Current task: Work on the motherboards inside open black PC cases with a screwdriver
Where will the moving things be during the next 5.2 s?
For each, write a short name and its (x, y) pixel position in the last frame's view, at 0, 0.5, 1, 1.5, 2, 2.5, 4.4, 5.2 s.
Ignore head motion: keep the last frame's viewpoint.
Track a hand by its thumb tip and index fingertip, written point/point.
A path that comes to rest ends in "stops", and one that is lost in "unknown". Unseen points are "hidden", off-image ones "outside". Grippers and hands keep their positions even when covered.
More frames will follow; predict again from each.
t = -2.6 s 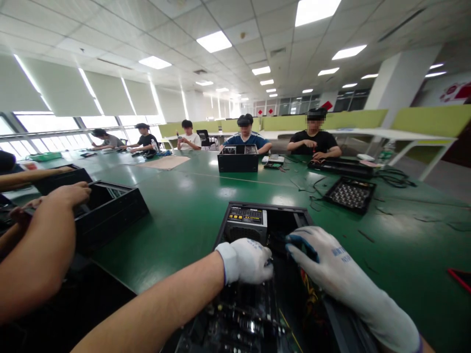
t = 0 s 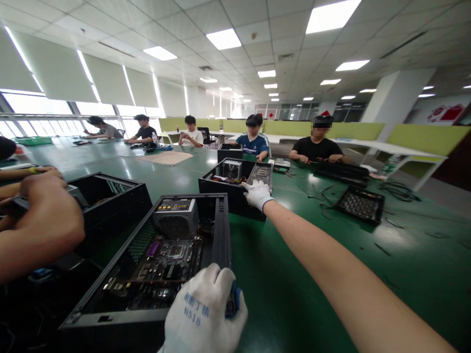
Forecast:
black PC case with dark motherboard and purple slot: (166, 260) (167, 260) (168, 260) (164, 259) (161, 260) (145, 210) stops
large black PC case with blue motherboard and orange cables: (235, 184) (243, 184) (265, 190) (282, 210) (302, 235) (309, 242) (332, 309) (332, 318)
screwdriver: (233, 299) (234, 300) (232, 299) (231, 298) (228, 298) (227, 265) hidden hidden
left hand: (230, 289)/(231, 289) (232, 289)/(232, 289) (231, 289)/(230, 286) (232, 288)/(230, 288) (234, 289)/(229, 291) (245, 255)/(235, 251) outside outside
right hand: (246, 194)/(249, 187) (254, 191)/(256, 185) (281, 195)/(282, 189) (289, 224)/(293, 216) (325, 269)/(330, 260) (333, 284)/(340, 272) outside (272, 272)/(270, 245)

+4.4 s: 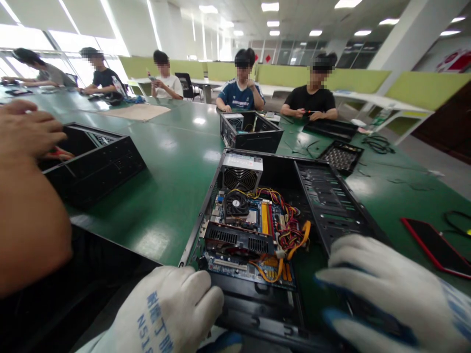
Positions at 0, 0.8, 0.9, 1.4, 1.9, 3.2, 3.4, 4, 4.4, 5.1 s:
large black PC case with blue motherboard and orange cables: (283, 240) (283, 247) (283, 247) (288, 248) (294, 247) stops
black CPU cooler fan: (236, 203) (238, 203) (250, 201) (276, 185) (270, 184) stops
left hand: (233, 327)/(214, 309) (237, 324)/(208, 311) (239, 328)/(208, 310) (226, 325)/(205, 307) (236, 264)/(243, 261) (247, 221)/(248, 212) stops
right hand: (331, 312)/(313, 280) (241, 217)/(243, 195) (250, 215)/(255, 195) (272, 195)/(279, 182) (268, 199)/(271, 183) (265, 197)/(269, 188) stops

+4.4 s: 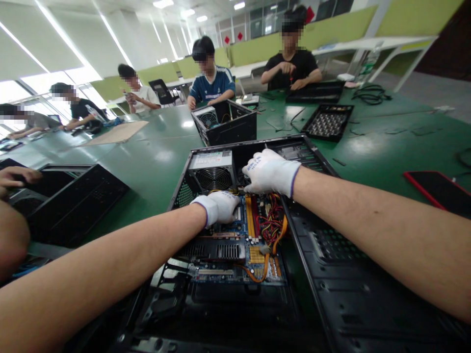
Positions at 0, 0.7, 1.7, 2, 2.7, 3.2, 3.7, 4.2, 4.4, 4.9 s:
large black PC case with blue motherboard and orange cables: (258, 247) (258, 247) (262, 239) (257, 232) (184, 217) (119, 202) (75, 196) stops
small black PC case with light blue fan: (225, 123) (225, 123) (225, 123) (225, 123) (225, 123) (225, 123) (221, 127) (224, 131) (229, 137) (236, 181)
screwdriver: hidden hidden (240, 198) (240, 199) (210, 238) (187, 269) (194, 254) stops
left hand: (235, 218)/(237, 208) (234, 220)/(237, 208) (244, 207)/(241, 201) (248, 203)/(241, 209) (143, 288)/(166, 268) (139, 228)/(144, 226) (196, 246)/(199, 247) stops
right hand: (245, 190)/(250, 178) (243, 191)/(250, 179) (274, 181)/(274, 152) (344, 209)/(340, 178) (239, 196)/(236, 181) (158, 175)/(167, 169) (217, 141)/(219, 133) (218, 138)/(220, 131) (216, 147)/(219, 139) (237, 218)/(237, 197)

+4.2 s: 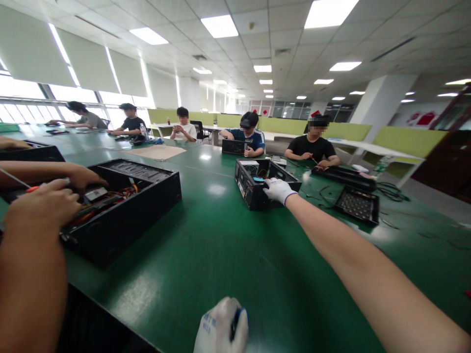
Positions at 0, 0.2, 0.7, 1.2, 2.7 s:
small black PC case with light blue fan: (265, 183) (272, 192) (296, 244) (298, 263) (344, 350)
screwdriver: (235, 324) (234, 321) (234, 325) (220, 336) hidden
left hand: (242, 311)/(240, 313) (242, 309)/(241, 315) (244, 313)/(242, 318) (233, 319)/(234, 323) outside
right hand: (263, 190)/(265, 184) (264, 198)/(267, 192) (313, 296)/(306, 267) (337, 328)/(346, 322) (310, 319)/(306, 324)

